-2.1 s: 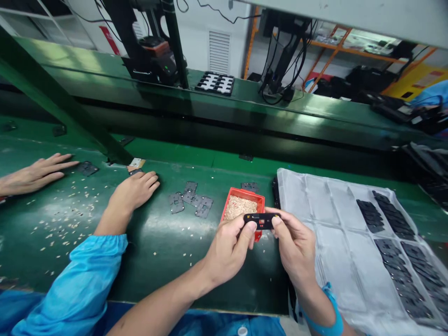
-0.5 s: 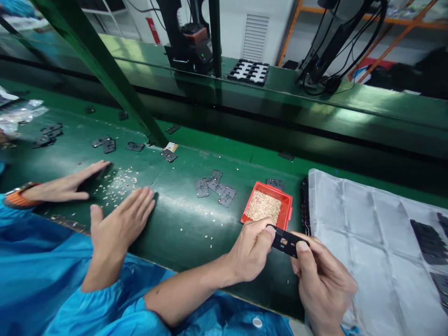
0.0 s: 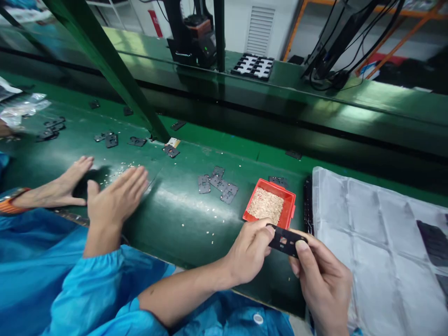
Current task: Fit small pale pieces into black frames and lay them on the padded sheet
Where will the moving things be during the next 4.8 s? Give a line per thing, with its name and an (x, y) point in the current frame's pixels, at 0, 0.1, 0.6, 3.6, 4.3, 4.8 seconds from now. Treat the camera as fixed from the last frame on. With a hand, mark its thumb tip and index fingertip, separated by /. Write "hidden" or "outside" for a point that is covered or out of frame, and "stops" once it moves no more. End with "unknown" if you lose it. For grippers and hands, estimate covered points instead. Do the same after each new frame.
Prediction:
black frame with square cutout: (286, 241) (286, 242) (279, 249) (302, 262) (283, 231) (283, 228)
left hand: (272, 227)/(265, 244) (272, 231)/(266, 247) (270, 240)/(269, 251) (293, 294)/(307, 269) (286, 245)/(274, 240) (284, 239)/(280, 237)
right hand: (298, 244)/(289, 236) (299, 242)/(290, 235) (293, 247)/(281, 245) (302, 269)/(296, 257) (290, 234)/(283, 229) (304, 232)/(299, 227)

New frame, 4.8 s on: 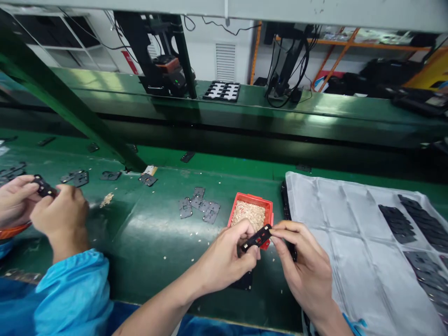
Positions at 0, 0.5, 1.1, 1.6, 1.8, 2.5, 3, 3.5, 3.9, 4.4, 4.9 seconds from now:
black frame with square cutout: (257, 239) (266, 248) (269, 252) (270, 256) (270, 256) (272, 255) (269, 246) (267, 238) (263, 236) (258, 231) (239, 207)
left hand: (259, 250)/(256, 249) (265, 249)/(257, 264) (269, 252)/(258, 268) (271, 255)/(259, 270) (272, 257)/(258, 271) (272, 252)/(259, 266) (272, 245)/(261, 260) (273, 233)/(258, 244) (268, 228)/(254, 243) (267, 229)/(251, 240) (240, 208)/(245, 213)
right hand: (277, 238)/(270, 235) (288, 250)/(279, 246) (292, 255)/(283, 251) (294, 257)/(284, 252) (293, 258)/(287, 254) (296, 257)/(292, 255) (291, 248)/(283, 245) (287, 239)/(281, 237) (285, 239)/(280, 234) (279, 234)/(272, 232) (274, 212)/(275, 212)

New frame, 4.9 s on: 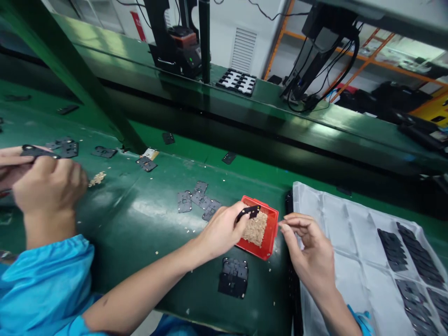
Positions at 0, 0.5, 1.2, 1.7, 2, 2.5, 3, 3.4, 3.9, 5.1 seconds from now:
black frame with square cutout: (248, 214) (254, 222) (278, 258) (279, 260) (278, 256) (279, 254) (279, 254) (274, 246) (263, 224) (287, 265)
left hand: (249, 215)/(253, 221) (253, 223)/(247, 240) (273, 264)/(270, 290) (277, 262)/(273, 289) (277, 256)/(273, 281) (276, 256)/(272, 280) (277, 257)/(271, 279) (271, 247)/(267, 269) (258, 218)/(258, 235) (275, 259)/(267, 291)
right hand: (286, 226)/(287, 226) (269, 221)/(264, 219) (281, 261)/(270, 260) (283, 261)/(270, 262) (282, 258)/(269, 261) (284, 256)/(276, 255) (284, 257)/(269, 256) (282, 249)/(277, 248) (285, 231)/(274, 224) (302, 263)/(292, 256)

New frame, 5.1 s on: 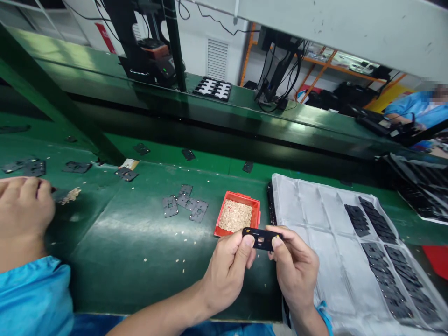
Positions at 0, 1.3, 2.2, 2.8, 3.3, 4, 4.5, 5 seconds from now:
black frame with square cutout: (262, 239) (253, 244) (249, 244) (248, 240) (240, 223) (249, 236) (254, 239) (256, 243)
left hand: (251, 235)/(248, 264) (240, 235)/(236, 255) (238, 231)/(232, 248) (238, 235)/(234, 255) (227, 221)/(232, 236) (235, 235)/(239, 253) (241, 241)/(247, 256) (244, 248)/(246, 265)
right hand: (274, 235)/(266, 231) (263, 241)/(258, 236) (257, 245)/(251, 237) (257, 254)/(254, 253) (254, 226)/(248, 226) (259, 242)/(256, 255) (265, 242)/(262, 255) (265, 242)/(267, 260)

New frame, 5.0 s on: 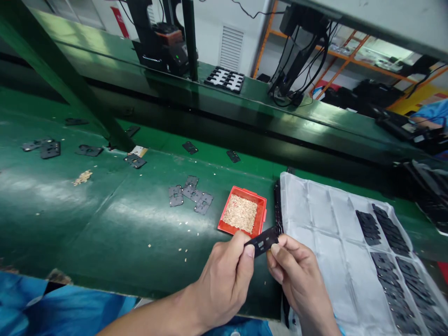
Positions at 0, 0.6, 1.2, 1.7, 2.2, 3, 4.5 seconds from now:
black frame with square cutout: (262, 243) (258, 249) (228, 256) hidden hidden hidden hidden
stack of black frames: hidden hidden (228, 267) (227, 267) (233, 270) (198, 251) (179, 217)
flat black frame: (204, 203) (204, 203) (204, 203) (204, 203) (204, 203) (204, 203) (202, 193)
left hand: (250, 246)/(251, 263) (251, 244)/(245, 263) (220, 275)/(221, 275) (221, 274)/(228, 252) (222, 271)/(225, 270) (193, 252)/(200, 250) (168, 227)/(185, 215)
right hand: (272, 242)/(272, 261) (268, 253)/(270, 273) (239, 279)/(235, 251) (233, 277)/(224, 248) (234, 273)/(228, 257) (231, 295)/(219, 273) (201, 199)/(205, 189)

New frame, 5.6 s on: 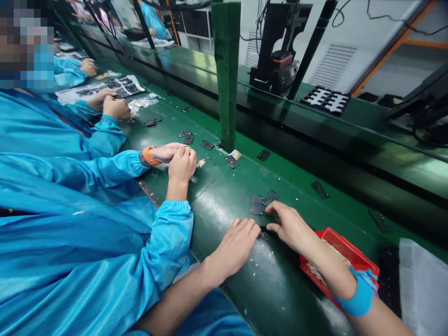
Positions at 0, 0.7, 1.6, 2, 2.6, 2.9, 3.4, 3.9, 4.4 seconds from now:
stack of black frames: (260, 231) (262, 228) (256, 217) (247, 222) (242, 241) (241, 237) (242, 243) (245, 251) (243, 250)
flat black frame: (271, 198) (271, 198) (271, 198) (273, 203) (249, 232) (245, 226) (247, 232) (253, 239) hidden
flat black frame: (257, 204) (257, 204) (257, 204) (257, 204) (257, 204) (260, 206) (260, 213) (255, 224) (248, 238)
left hand: (250, 235)/(257, 238) (257, 234)/(263, 233) (253, 226)/(254, 223) (236, 225)/(244, 221) (231, 239)/(236, 243) (231, 241)/(235, 244) (232, 246)/(237, 248) (234, 252)/(241, 255) (233, 249)/(241, 249)
right hand: (269, 223)/(265, 214) (294, 230)/(285, 220) (274, 223)/(265, 203) (268, 203)/(270, 196) (247, 235)/(240, 216) (257, 215)/(254, 198) (257, 217)/(258, 206) (260, 222)/(252, 215) (246, 237)/(240, 238)

